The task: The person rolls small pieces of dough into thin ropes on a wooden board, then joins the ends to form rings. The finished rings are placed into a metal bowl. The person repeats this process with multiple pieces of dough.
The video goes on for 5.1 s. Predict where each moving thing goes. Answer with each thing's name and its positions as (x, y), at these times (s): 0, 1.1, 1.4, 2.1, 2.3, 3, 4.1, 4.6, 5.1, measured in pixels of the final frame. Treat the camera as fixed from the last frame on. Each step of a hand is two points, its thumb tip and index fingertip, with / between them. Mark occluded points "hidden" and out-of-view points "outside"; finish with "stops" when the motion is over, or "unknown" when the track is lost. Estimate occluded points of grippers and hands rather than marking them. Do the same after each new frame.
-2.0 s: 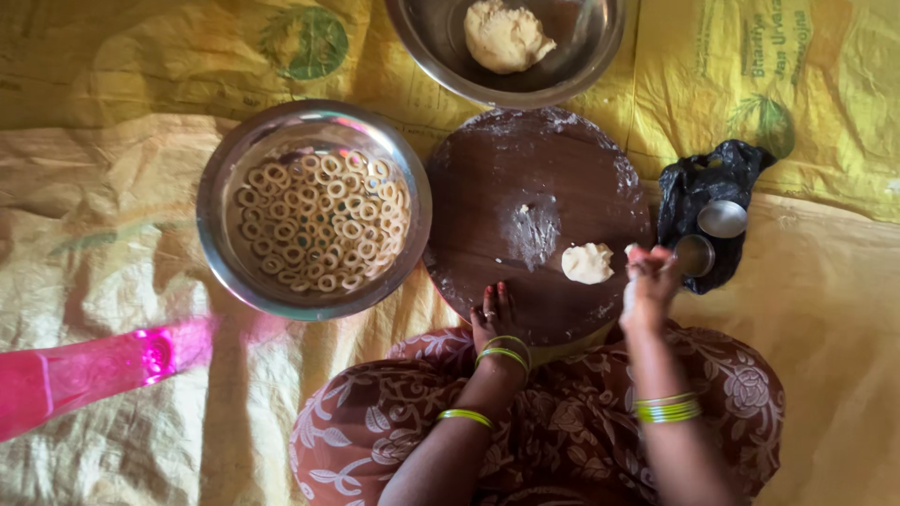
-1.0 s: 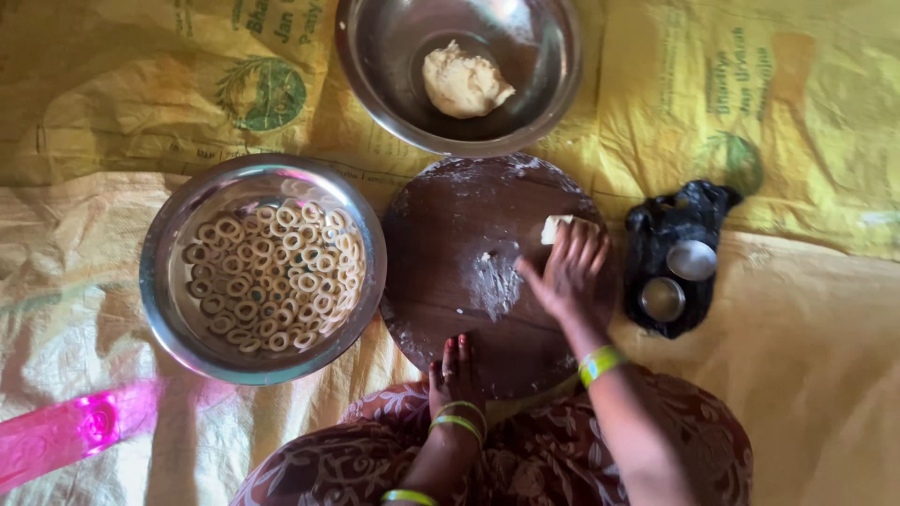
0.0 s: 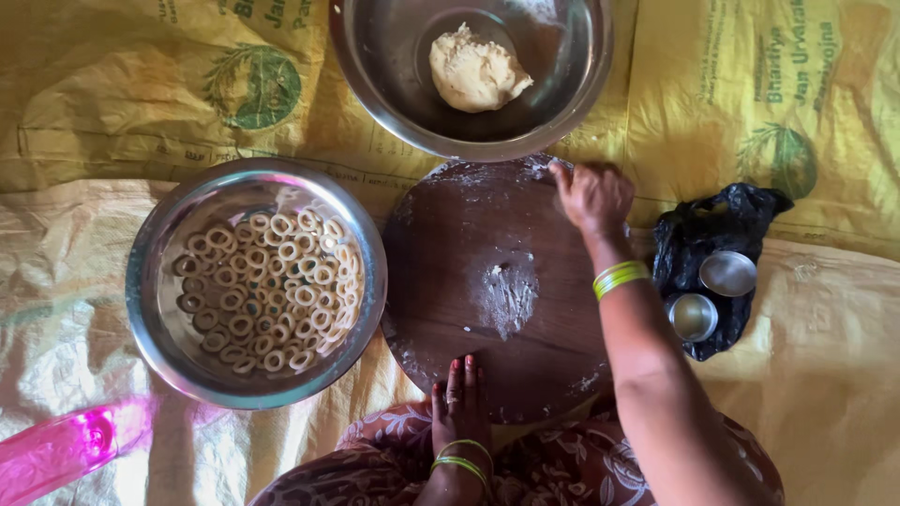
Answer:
small piece of pale dough: hidden (580, 327) (581, 316) (609, 219) (604, 264) (578, 203) (597, 267) (586, 196) (582, 288)
right hand: (553, 164)/(576, 186) (585, 355)/(582, 341) (598, 325)/(614, 317) (571, 214)/(610, 211) (535, 310)/(588, 263) (572, 168)/(589, 187) (547, 256)/(608, 253) (570, 173)/(592, 185) (553, 333)/(579, 304)

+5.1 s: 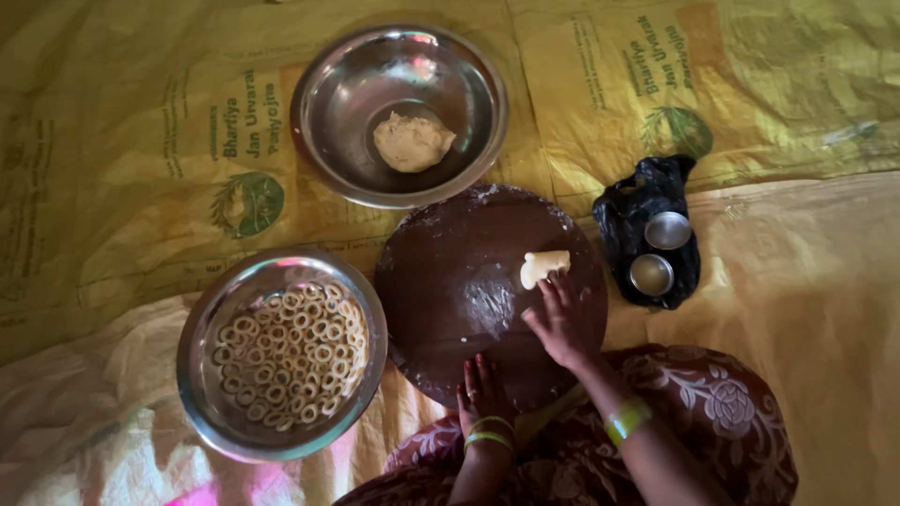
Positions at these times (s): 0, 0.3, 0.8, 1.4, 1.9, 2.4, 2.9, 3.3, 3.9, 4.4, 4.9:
small piece of pale dough: (544, 267) (548, 288) (532, 203) (558, 267) (518, 198) (544, 240) (561, 285) (547, 194) (554, 258) (544, 237) (535, 217)
right hand: (533, 312)/(546, 281) (546, 285)/(567, 273) (512, 189)/(538, 194) (578, 278)/(585, 274) (500, 183)/(523, 193) (508, 272)/(532, 232) (569, 284)/(580, 277) (524, 187)/(549, 192) (520, 310)/(548, 264) (537, 286)/(569, 267) (517, 198)/(544, 213)

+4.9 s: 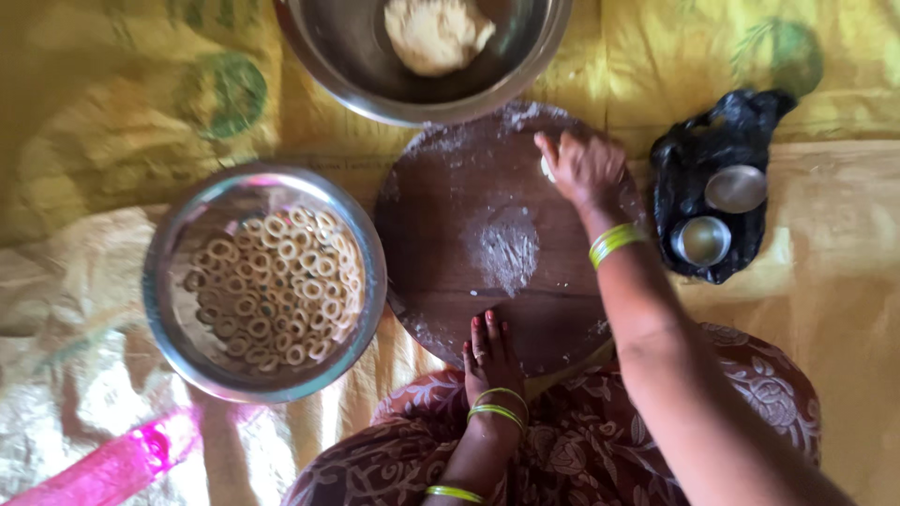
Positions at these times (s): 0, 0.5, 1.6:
small piece of pale dough: (555, 164) (568, 240) (585, 170)
right hand: (537, 138)/(568, 159) (542, 263)/(569, 213) (553, 160)/(586, 158)

